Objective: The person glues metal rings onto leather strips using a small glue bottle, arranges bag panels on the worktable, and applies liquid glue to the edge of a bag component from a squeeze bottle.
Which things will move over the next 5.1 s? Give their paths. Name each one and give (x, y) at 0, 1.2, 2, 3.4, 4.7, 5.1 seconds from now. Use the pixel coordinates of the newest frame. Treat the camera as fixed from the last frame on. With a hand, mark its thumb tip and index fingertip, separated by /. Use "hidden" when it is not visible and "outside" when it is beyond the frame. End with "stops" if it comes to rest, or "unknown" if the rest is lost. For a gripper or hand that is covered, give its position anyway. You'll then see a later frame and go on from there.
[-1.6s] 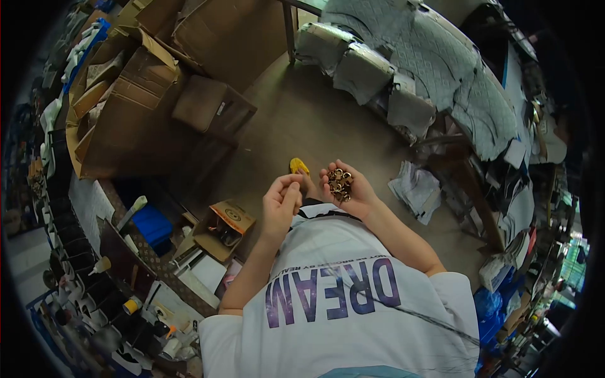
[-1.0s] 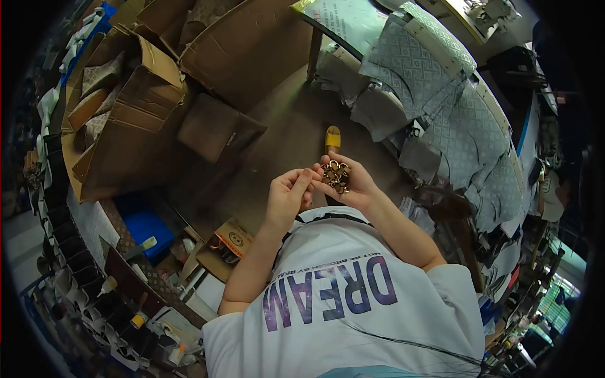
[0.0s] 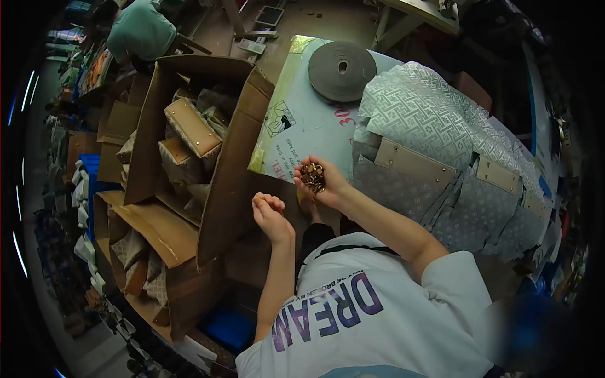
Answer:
handful of gold metal rings: (313, 177) (309, 117) (309, 117) (309, 117) hidden hidden
left hand: (255, 196)/(266, 196) (216, 232)/(222, 233) (280, 192)/(298, 189) (437, 314)/(439, 312) (483, 264)/(484, 264) (489, 302)/(487, 302)
right hand: (312, 156)/(306, 162) (319, 100)/(315, 92) (347, 194)/(343, 200) outside (505, 371)/(507, 373) (495, 354)/(497, 353)

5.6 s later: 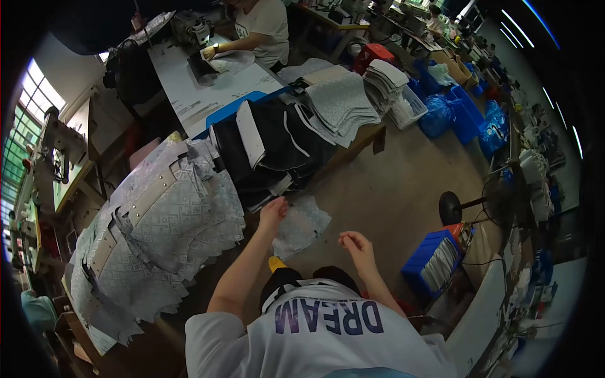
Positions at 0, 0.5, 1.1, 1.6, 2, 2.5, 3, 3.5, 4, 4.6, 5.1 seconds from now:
stack of black bag shells: (269, 144) (271, 136) (267, 151) (267, 146) (275, 140) (343, 114) (310, 304) outside outside hidden hidden
left hand: (281, 198)/(283, 197) (272, 158)/(272, 166) (263, 172)/(252, 194) (266, 174)/(260, 187) (273, 160)/(265, 167) (333, 134)/(333, 138) (302, 300)/(307, 301) outside outside unknown
right hand: (347, 237)/(343, 233) (320, 166)/(325, 177) (306, 165)/(304, 175) (306, 159)/(300, 166) (312, 149)/(309, 151) (383, 125)/(376, 127) (340, 278)/(332, 263) (260, 375)/(246, 370) outside unknown

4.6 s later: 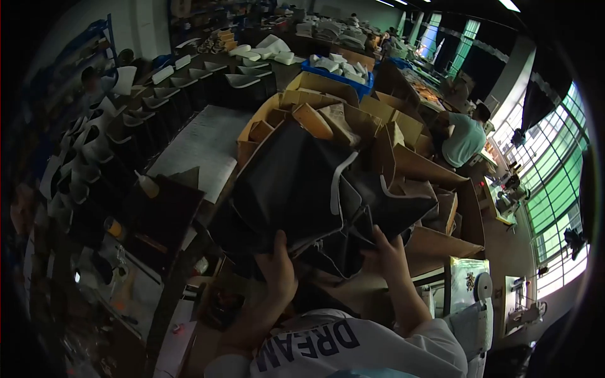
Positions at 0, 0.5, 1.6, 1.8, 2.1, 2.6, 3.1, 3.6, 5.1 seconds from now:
stack of black bag shells: (312, 198) (311, 83) (288, 134) stops
pair of black grey-lined bag shells: hidden hidden (155, 120) (155, 120) (155, 120) (155, 120) (155, 120) (155, 120) (154, 95)
pair of black grey-lined bag shells: hidden hidden (182, 98) (182, 98) (182, 98) (182, 98) (182, 98) (182, 98) (190, 72)
bunch of three black bag shells: hidden hidden (252, 82) (252, 82) (252, 82) (254, 82) (254, 85) (241, 74) (245, 79)
left hand: (280, 235)/(262, 222) (283, 75)/(272, 70) (246, 127)/(241, 127) (214, 135)/(211, 137) (203, 142)/(199, 141) (201, 141)/(198, 138) (202, 144)/(197, 142) (202, 139)/(203, 139) (151, 86)/(144, 86)
right hand: (377, 228)/(375, 221) (353, 93)/(350, 92) (308, 112)/(311, 110) (296, 82)/(294, 80) (246, 73)/(249, 64) (253, 81)/(254, 76) (253, 80)/(254, 75) (231, 69)/(229, 64) (190, 68)/(183, 67)

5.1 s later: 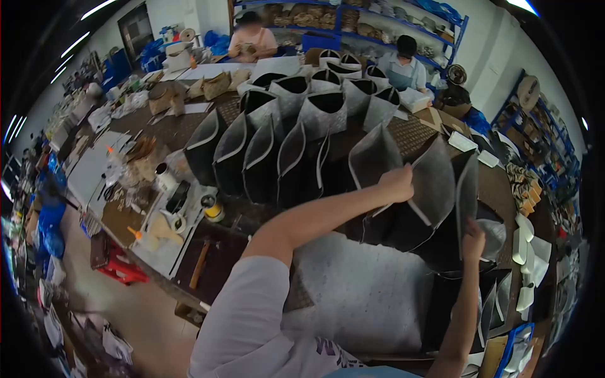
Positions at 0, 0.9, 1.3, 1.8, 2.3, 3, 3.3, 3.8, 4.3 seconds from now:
pair of black grey-lined bag shells: (402, 194) (239, 125) (218, 120) (219, 122) (214, 124) (213, 128) (214, 126) (213, 137) (213, 137)
pair of black grey-lined bag shells: (468, 222) (342, 137) (282, 148) (287, 161) stops
pair of black grey-lined bag shells: (473, 242) (473, 242) (473, 242) (473, 242) (469, 237) (388, 203) (375, 200) (364, 202) (364, 202)
left hand: (409, 184)/(407, 164) (232, 83)/(250, 72) (231, 103)/(230, 95) (224, 101)/(225, 92) (219, 105)/(219, 95) (235, 109)/(229, 101) (228, 109)/(224, 100) (249, 100)/(246, 92) (261, 91)/(257, 79)
right hand: (470, 234)/(469, 216) (346, 118)/(342, 105) (271, 112)/(277, 105) (446, 185)/(447, 178) (478, 240)/(489, 242) (388, 201)/(386, 199) (365, 194)/(368, 197) (472, 304)/(492, 297) (488, 300)/(490, 297)

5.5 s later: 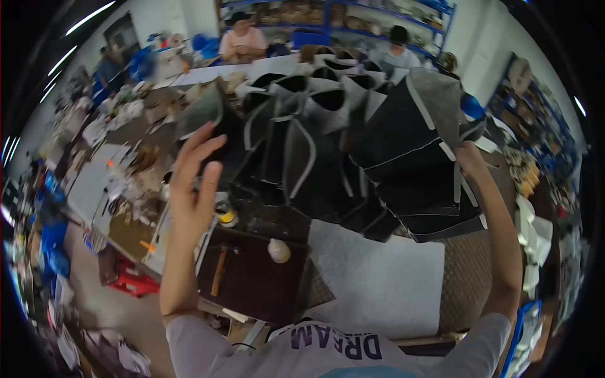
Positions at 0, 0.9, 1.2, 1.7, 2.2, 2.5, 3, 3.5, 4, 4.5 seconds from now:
black bag shell with white trim: hidden hidden hidden outside outside outside outside outside (347, 357) (330, 363)
bunch of three black bag shells: (421, 156) (360, 181) (374, 184) stops
translucent squeeze bottle of yellow glue: (279, 250) (279, 250) (279, 250) (312, 283) outside outside hidden outside (434, 349) (410, 330)
left hand: (217, 163)/(221, 139) (182, 362)/(218, 365) (222, 279)/(229, 261) (320, 293)/(319, 277) outside outside outside outside (362, 339)/(379, 340) (331, 343)/(342, 344)
right hand: (455, 150)/(458, 161) (367, 166)/(365, 152) (402, 287)/(401, 273) outside outside outside unknown

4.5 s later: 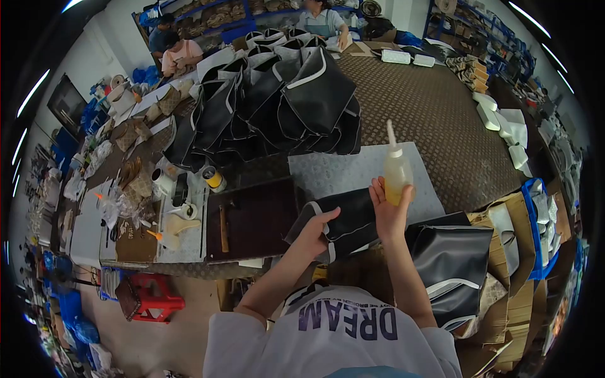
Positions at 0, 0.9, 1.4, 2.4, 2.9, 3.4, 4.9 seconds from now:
black bag shell with white trim: (340, 225) (296, 210) (289, 220) (290, 217) (293, 214) (294, 210) (288, 209)
translucent squeeze bottle of yellow glue: (397, 175) (423, 180) (373, 144) (342, 155) (364, 168) (356, 149) (368, 168)
left hand: (331, 204)/(344, 208) (294, 232)/(307, 227) (299, 246)/(310, 244) (307, 239)/(323, 241) (309, 236)/(326, 239) (301, 235)/(323, 237) (291, 226)/(314, 223)
right hand: (411, 187)/(390, 177) (440, 179)/(428, 169) (368, 149)/(379, 130) (329, 167)/(353, 134) (352, 170)/(376, 148) (349, 152)/(373, 132) (363, 166)/(381, 156)

